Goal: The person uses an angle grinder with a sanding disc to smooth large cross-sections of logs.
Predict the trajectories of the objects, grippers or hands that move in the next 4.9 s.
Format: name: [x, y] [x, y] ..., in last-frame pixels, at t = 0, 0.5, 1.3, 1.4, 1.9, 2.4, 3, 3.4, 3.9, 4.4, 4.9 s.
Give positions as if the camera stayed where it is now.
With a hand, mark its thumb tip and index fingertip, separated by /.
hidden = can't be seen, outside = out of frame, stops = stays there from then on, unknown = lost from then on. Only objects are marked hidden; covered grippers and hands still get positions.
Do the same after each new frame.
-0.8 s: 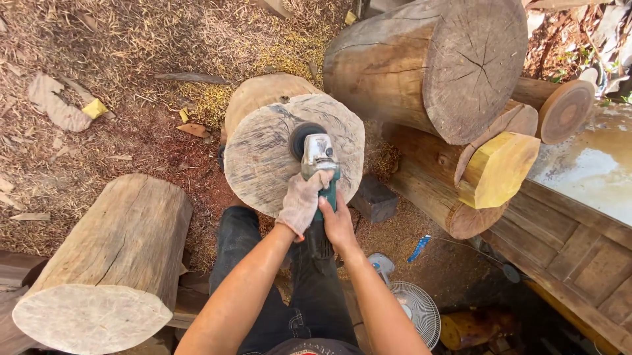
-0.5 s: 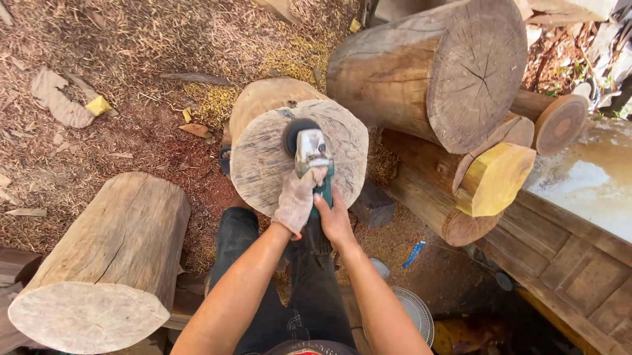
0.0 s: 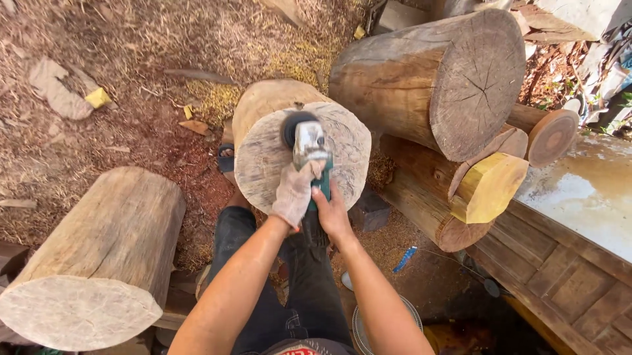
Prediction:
teal and silver angle grinder: [313, 166] [307, 167] [297, 169] [315, 176] [342, 203] [345, 214] [356, 245] [357, 242] [351, 237] [354, 223] [355, 204]
left hand: [320, 164]/[321, 165] [313, 162]/[313, 167] [301, 170]/[299, 177] [320, 177]/[321, 181] [344, 209]/[350, 203] [342, 214]/[339, 211] [358, 244]/[359, 240] [359, 241]/[359, 237] [351, 236]/[351, 232] [354, 224]/[355, 219] [360, 202]/[358, 202]
right hand: [313, 189]/[321, 177] [308, 186]/[315, 174] [300, 197]/[310, 180] [312, 201]/[320, 185] [335, 224]/[337, 209] [343, 239]/[348, 223] [359, 267]/[366, 250] [360, 265]/[370, 245] [356, 261]/[365, 240] [355, 249]/[361, 229] [357, 228]/[362, 211]

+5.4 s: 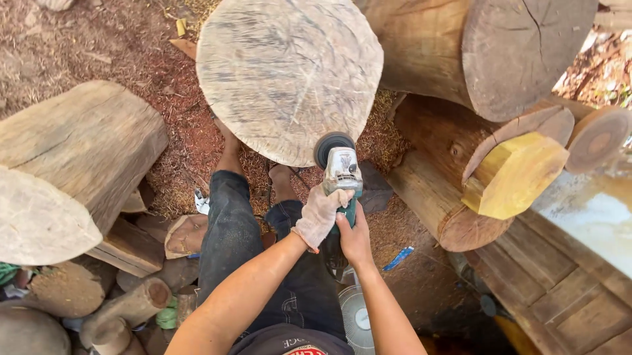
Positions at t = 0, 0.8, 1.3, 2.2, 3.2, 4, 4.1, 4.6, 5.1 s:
teal and silver angle grinder: [343, 192] [344, 206] [344, 207] [323, 204] [297, 126] [264, 140] [264, 149] [271, 184] [262, 163]
left hand: [348, 193]/[351, 189] [351, 212]/[354, 202] [350, 213]/[352, 203] [326, 211]/[330, 197] [281, 118]/[293, 108] [248, 134]/[271, 126] [251, 144]/[270, 136] [257, 188]/[278, 172] [247, 165]/[270, 149]
right hand: [337, 213]/[345, 195] [341, 229]/[348, 210] [338, 231]/[346, 212] [323, 230]/[334, 206] [315, 156]/[329, 139] [248, 166]/[280, 127] [248, 178]/[280, 136] [265, 218]/[289, 171] [253, 198]/[279, 149]

